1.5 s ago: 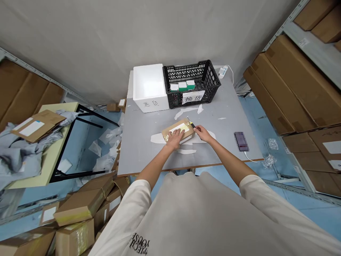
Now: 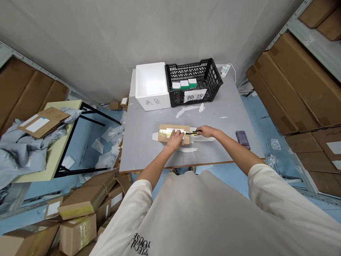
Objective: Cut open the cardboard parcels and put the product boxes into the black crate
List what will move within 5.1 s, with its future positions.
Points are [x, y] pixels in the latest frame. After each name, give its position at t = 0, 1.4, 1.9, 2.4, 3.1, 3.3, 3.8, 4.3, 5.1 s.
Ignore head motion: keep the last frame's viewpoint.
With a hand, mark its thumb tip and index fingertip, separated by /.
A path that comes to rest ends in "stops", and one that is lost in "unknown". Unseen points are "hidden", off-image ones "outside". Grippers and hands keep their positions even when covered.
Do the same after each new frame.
small taped cardboard parcel: [174, 134] [175, 133] [174, 134] [174, 134] [174, 134] [174, 134] [175, 135] [175, 135] [182, 140]
black and yellow utility knife: [196, 132] [204, 143] [199, 139] [198, 138] [198, 135] [200, 134] [204, 132] [195, 132] [197, 129]
left hand: [181, 144]/[184, 135] [182, 143]/[185, 134] [179, 134]/[182, 126] [180, 133]/[183, 125] [181, 133]/[182, 126] [181, 133]/[182, 126] [181, 133]/[182, 127] [173, 143]/[168, 131] [176, 140]/[170, 134]
right hand: [198, 134]/[197, 135] [202, 142]/[203, 144] [200, 141]/[198, 138] [199, 142]/[197, 137] [199, 138]/[198, 133] [200, 137]/[199, 132] [204, 135]/[203, 130] [195, 136]/[195, 133] [197, 132]/[198, 130]

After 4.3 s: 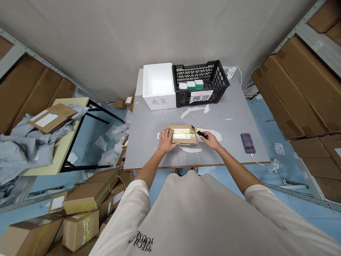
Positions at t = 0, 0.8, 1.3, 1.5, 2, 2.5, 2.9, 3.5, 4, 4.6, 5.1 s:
small taped cardboard parcel: [181, 135] [187, 140] [189, 137] [188, 134] [188, 136] [189, 134] [187, 129] stops
black and yellow utility knife: [200, 133] [203, 130] [204, 130] [204, 133] [205, 133] [204, 128] [203, 127] [188, 125] [184, 126] [183, 126] [191, 126]
left hand: [179, 143]/[174, 130] [181, 139]/[175, 134] [178, 136]/[175, 128] [180, 142]/[175, 131] [179, 143]/[175, 133] [178, 137]/[177, 131] [184, 144]/[186, 133] [183, 142]/[184, 132] stops
right hand: [201, 137]/[200, 134] [203, 133]/[204, 130] [203, 133]/[204, 132] [203, 137]/[204, 135] [204, 136]/[204, 134] [203, 132]/[204, 129] [202, 130]/[202, 128] [188, 125]/[188, 126] [184, 126]/[184, 127] [183, 126]/[185, 127] [190, 126]/[192, 128]

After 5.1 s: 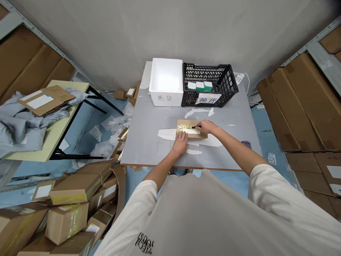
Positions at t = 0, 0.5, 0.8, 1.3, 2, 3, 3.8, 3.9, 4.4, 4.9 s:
black and yellow utility knife: [197, 127] [205, 128] [210, 129] [219, 130] [223, 134] [215, 129] [223, 142] [223, 143] [221, 136] [217, 136]
left hand: [187, 144]/[188, 134] [187, 144]/[189, 134] [187, 144]/[189, 134] [187, 145]/[190, 134] [200, 137]/[201, 130] [200, 138]/[202, 131] [201, 138]/[202, 130] [201, 138]/[202, 130] [200, 129]/[200, 125] [198, 131]/[202, 122]
right hand: [196, 128]/[198, 130] [204, 129]/[206, 131] [210, 130]/[210, 132] [219, 132]/[220, 134] [225, 133]/[226, 138] [218, 130]/[217, 130] [221, 141]/[219, 143] [221, 141]/[220, 143] [223, 135]/[219, 137] [219, 139]/[216, 133]

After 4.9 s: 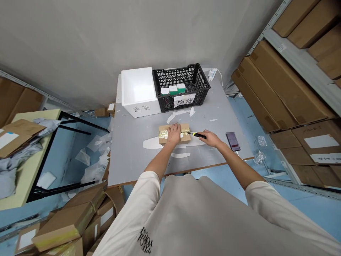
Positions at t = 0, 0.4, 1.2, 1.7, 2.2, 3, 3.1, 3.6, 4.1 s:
black and yellow utility knife: [198, 135] [196, 134] [198, 134] [196, 133] [200, 133] [199, 131] [200, 131] [203, 127] [184, 124]
left hand: [178, 135]/[181, 125] [179, 134]/[181, 125] [184, 132]/[183, 124] [184, 131]/[183, 124] [184, 131]/[183, 125] [184, 131]/[184, 125] [184, 132]/[184, 125] [184, 131]/[183, 125] [178, 143]/[177, 134]
right hand: [200, 138]/[197, 133] [198, 137]/[195, 132] [199, 137]/[196, 132] [199, 136]/[195, 131] [202, 135]/[199, 130] [201, 133]/[198, 129] [201, 133]/[198, 128] [205, 129]/[203, 124] [186, 128]/[184, 124]

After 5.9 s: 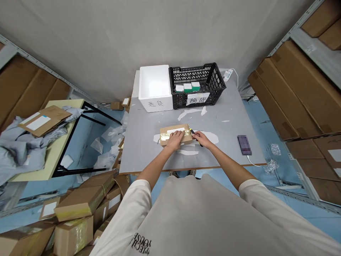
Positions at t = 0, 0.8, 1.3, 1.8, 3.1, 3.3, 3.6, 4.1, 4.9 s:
black and yellow utility knife: [194, 133] [201, 134] [195, 133] [195, 133] [205, 143] [206, 141] [202, 140] [199, 139] [199, 138]
left hand: [180, 143]/[185, 132] [184, 146]/[186, 136] [184, 146]/[186, 136] [184, 146]/[186, 136] [185, 145]/[187, 134] [184, 138]/[185, 129] [181, 136]/[184, 130] stops
right hand: [192, 134]/[194, 135] [202, 137]/[202, 137] [197, 134]/[196, 134] [199, 135]/[198, 135] [201, 143]/[203, 144] [203, 141]/[204, 142] [202, 141]/[200, 139] [200, 143]/[198, 138] [200, 141]/[198, 135]

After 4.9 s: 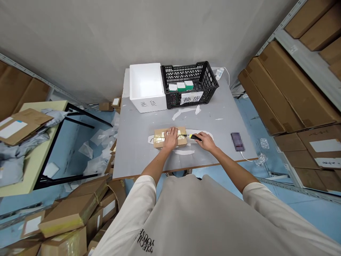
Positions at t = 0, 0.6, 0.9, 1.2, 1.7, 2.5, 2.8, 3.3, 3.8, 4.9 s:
black and yellow utility knife: [194, 137] [196, 136] [195, 135] [204, 127] [208, 127] [208, 133] [208, 138] stops
left hand: [177, 135]/[178, 128] [178, 135]/[178, 129] [177, 135]/[178, 129] [178, 136]/[178, 128] [175, 139]/[176, 133] [170, 144]/[171, 139] [162, 143]/[159, 136] [161, 143]/[153, 135] [161, 144]/[156, 137] [161, 152]/[161, 141]
right hand: [196, 140]/[193, 135] [198, 138]/[195, 133] [196, 138]/[193, 133] [204, 131]/[201, 126] [209, 132]/[209, 128] [204, 136]/[207, 132] [188, 135]/[188, 131] [186, 132]/[187, 127] [180, 129]/[179, 125] [177, 138]/[178, 126]

